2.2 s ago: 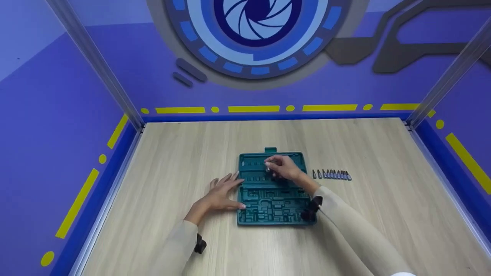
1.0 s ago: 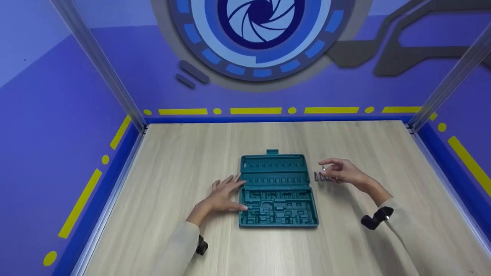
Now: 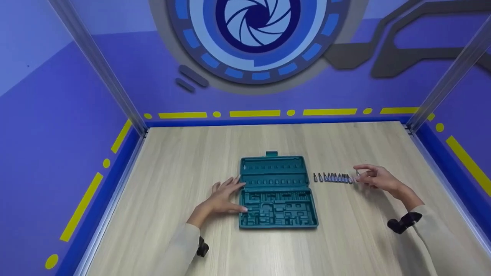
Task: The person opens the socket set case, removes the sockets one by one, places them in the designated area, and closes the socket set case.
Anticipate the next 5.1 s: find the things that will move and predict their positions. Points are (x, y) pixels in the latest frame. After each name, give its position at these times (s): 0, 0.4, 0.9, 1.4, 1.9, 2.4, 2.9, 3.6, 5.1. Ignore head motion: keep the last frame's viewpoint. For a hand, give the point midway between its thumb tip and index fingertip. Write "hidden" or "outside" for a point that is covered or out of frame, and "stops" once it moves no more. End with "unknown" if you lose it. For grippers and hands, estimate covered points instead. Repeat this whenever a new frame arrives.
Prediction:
right hand: (357, 176) (359, 179) (353, 182) (353, 182) (355, 176) (329, 171) (290, 175) (257, 169) (247, 168)

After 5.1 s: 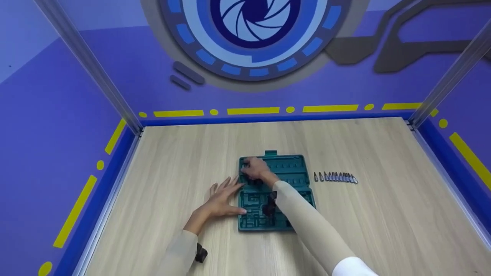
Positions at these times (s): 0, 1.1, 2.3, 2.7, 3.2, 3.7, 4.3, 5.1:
small silver bit socket: hidden (243, 166) (264, 169) (284, 168) (318, 165) (351, 167) (361, 174) (358, 179)
right hand: (246, 168) (245, 167) (267, 167) (286, 168) (319, 166) (351, 169) (362, 176) (358, 180)

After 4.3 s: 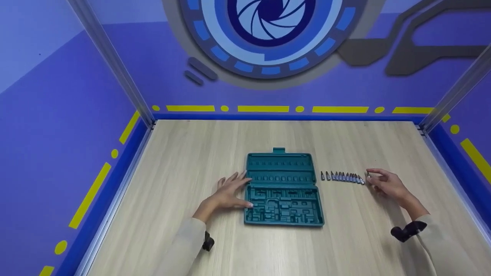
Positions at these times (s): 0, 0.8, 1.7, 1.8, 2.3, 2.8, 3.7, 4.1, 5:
green plastic socket set case: (282, 189) (282, 189) (282, 189) (282, 189) (282, 189) (282, 188) (281, 179) (281, 175) (282, 172)
right hand: (369, 178) (365, 181) (356, 175) (350, 174) (328, 175) (316, 173) (316, 161) (318, 153) (319, 152)

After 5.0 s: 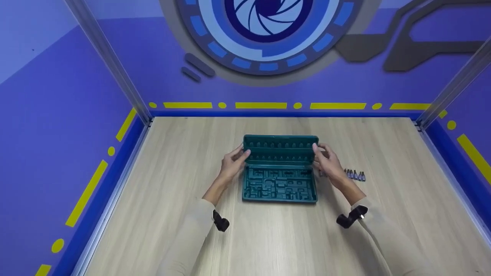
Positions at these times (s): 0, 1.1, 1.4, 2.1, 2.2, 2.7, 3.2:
green plastic socket set case: (280, 169) (280, 181) stops
left hand: (249, 150) (253, 181) (253, 182) stops
right hand: (317, 148) (317, 182) (313, 187) (299, 184) (293, 186) (284, 189) (284, 189)

